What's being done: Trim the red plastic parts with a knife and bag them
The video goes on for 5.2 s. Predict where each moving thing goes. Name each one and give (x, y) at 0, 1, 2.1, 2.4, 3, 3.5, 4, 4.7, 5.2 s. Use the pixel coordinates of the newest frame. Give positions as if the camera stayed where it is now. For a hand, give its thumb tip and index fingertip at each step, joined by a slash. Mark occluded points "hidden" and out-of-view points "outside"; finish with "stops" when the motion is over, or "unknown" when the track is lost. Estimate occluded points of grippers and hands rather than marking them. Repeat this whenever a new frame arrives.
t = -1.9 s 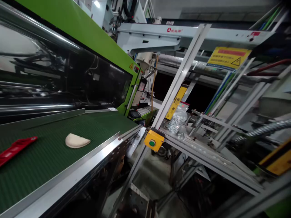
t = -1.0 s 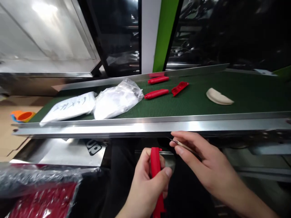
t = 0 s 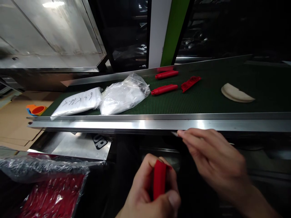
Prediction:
cream-handled trimming knife: (200, 138) (197, 159) (233, 146) (190, 178) (176, 184) (175, 183) (177, 182) (180, 123) (178, 124)
red plastic handle shell: (159, 188) (160, 203) outside (142, 166) (139, 161) (137, 161) (135, 161) (109, 168) (106, 167)
left hand: (177, 184)/(164, 176) (162, 180)/(176, 187) (182, 207)/outside (135, 139)/(151, 137) (126, 132)/(142, 126) (124, 132)/(140, 126) (123, 131)/(139, 125) (103, 148)/(110, 136) (103, 155)/(108, 144)
right hand: (192, 149)/(178, 139) (196, 170)/(180, 162) (215, 157)/(206, 154) (194, 195)/(174, 190) (171, 198)/(152, 194) (170, 198)/(151, 193) (178, 196)/(158, 193) (169, 133)/(160, 124) (129, 101)/(128, 102)

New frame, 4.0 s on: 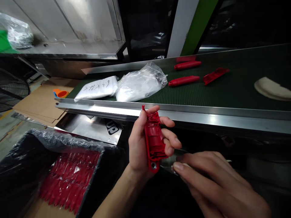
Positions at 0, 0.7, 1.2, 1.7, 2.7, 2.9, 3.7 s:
cream-handled trimming knife: (191, 168) (197, 116) (195, 117) stops
red plastic handle shell: (154, 140) (128, 145) (124, 144) (117, 143) (153, 152) (172, 144) (163, 159)
small clear plastic bag: hidden hidden hidden (142, 84) (159, 165) (159, 155) (153, 150)
left hand: (144, 112)/(161, 108) (122, 126)/(128, 118) (120, 134)/(125, 125) (123, 134)/(123, 128) (150, 158)/(147, 137) (144, 145)/(141, 143) (152, 152)/(155, 154)
right hand: (194, 179)/(176, 171) (185, 124)/(177, 113) (146, 88)/(144, 89) (142, 84)/(145, 85) (156, 151)/(155, 155) (193, 160)/(187, 153) (183, 174)/(172, 170)

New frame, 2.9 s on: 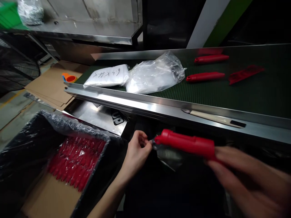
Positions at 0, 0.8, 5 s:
red plastic handle shell: (186, 145) (175, 156) hidden
red plastic handle shell: (206, 77) (206, 77) (195, 109)
small clear plastic bag: (166, 153) (165, 145) hidden
left hand: (151, 141)/(148, 138) (160, 149)/(163, 152) unknown
right hand: (210, 165)/(206, 157) (193, 176)/(181, 171) (231, 111)/(210, 110)

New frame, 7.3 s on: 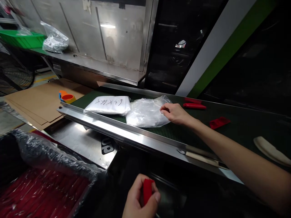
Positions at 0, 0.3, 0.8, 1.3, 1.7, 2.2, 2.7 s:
red plastic handle shell: (154, 181) (148, 174) (161, 200) (181, 210) (165, 205) (161, 198) (150, 201)
small clear plastic bag: (158, 111) (169, 159) outside (166, 192) (161, 205) (156, 195) (143, 197)
right hand: (159, 112)/(161, 113) (160, 158)/(157, 160) (167, 205)/(165, 201) outside outside outside outside

